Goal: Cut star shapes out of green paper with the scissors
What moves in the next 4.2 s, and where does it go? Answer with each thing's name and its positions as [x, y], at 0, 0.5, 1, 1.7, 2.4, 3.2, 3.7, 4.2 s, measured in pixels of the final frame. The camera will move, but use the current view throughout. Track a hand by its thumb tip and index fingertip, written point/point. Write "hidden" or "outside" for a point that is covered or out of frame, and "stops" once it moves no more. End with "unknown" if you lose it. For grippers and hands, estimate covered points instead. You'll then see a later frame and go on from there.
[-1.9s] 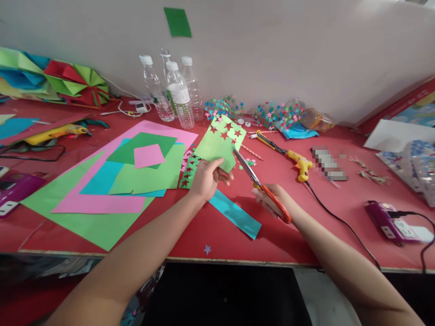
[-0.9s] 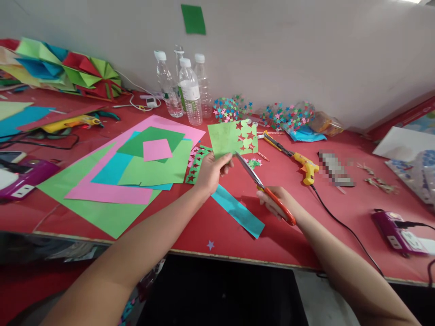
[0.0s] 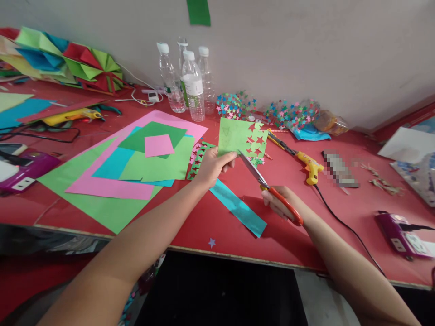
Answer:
light green paper sheet with star cutouts: [242, 140] [244, 142] [243, 142] [238, 138] [233, 140] [237, 137] [239, 137] [242, 144]
left hand: [236, 153]/[232, 163] [238, 155]/[233, 166] [237, 155]/[232, 166] [237, 154]/[238, 166] [240, 157]/[240, 170] [240, 153]/[241, 159] [239, 153]/[236, 155] [234, 153]/[230, 158]
right hand: [258, 193]/[269, 205] [258, 193]/[268, 205] [257, 194]/[269, 205] [263, 190]/[266, 206] [258, 190]/[262, 210] [258, 188]/[268, 204] [259, 189]/[267, 202] [259, 193]/[271, 204]

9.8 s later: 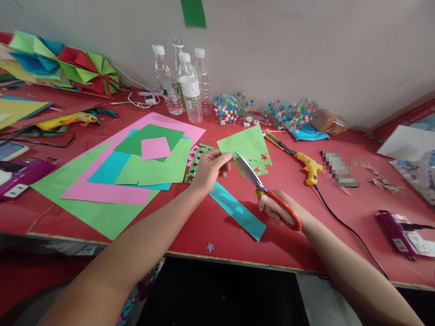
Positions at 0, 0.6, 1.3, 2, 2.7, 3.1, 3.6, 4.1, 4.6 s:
left hand: [231, 154]/[230, 162] [234, 157]/[237, 164] [235, 157]/[239, 164] [237, 157]/[238, 170] [236, 158]/[237, 168] [233, 156]/[235, 166] [236, 155]/[235, 164] [230, 152]/[226, 157] [233, 154]/[229, 161]

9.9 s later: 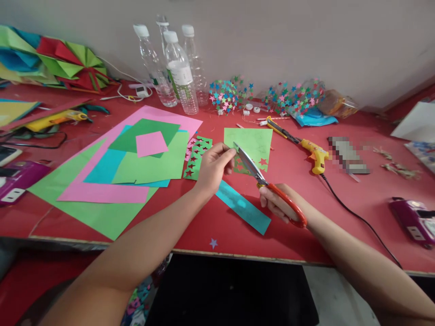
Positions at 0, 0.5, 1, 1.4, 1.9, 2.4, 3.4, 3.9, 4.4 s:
light green paper sheet with star cutouts: [247, 149] [248, 150] [243, 146] [229, 138] [228, 137] [229, 136] [229, 137] [229, 137] [232, 148]
left hand: [235, 150]/[232, 159] [235, 150]/[231, 159] [233, 145]/[231, 155] [227, 142]/[227, 149] [230, 145]/[230, 152] [230, 144]/[230, 152] [231, 146]/[229, 154] [230, 145]/[228, 151] [227, 145]/[228, 149]

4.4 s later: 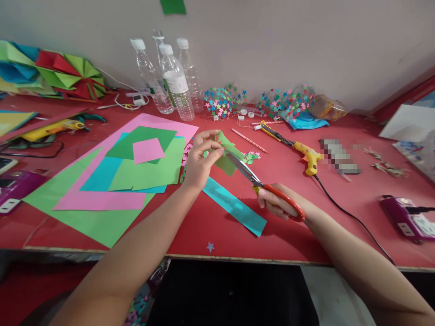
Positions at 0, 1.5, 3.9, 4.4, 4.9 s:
light green paper sheet with star cutouts: [226, 152] [236, 160] [250, 171] [254, 166] [248, 165]
red-handled scissors: [258, 184] [257, 185] [279, 160] [290, 157] [286, 162]
left hand: [222, 150]/[222, 154] [227, 154]/[226, 158] [249, 166]/[246, 159] [233, 146]/[243, 160] [255, 178]/[253, 175]
right hand: [256, 191]/[265, 207] [252, 190]/[260, 210] [266, 175]/[272, 180] [275, 167]/[279, 175] [266, 175]/[269, 186]

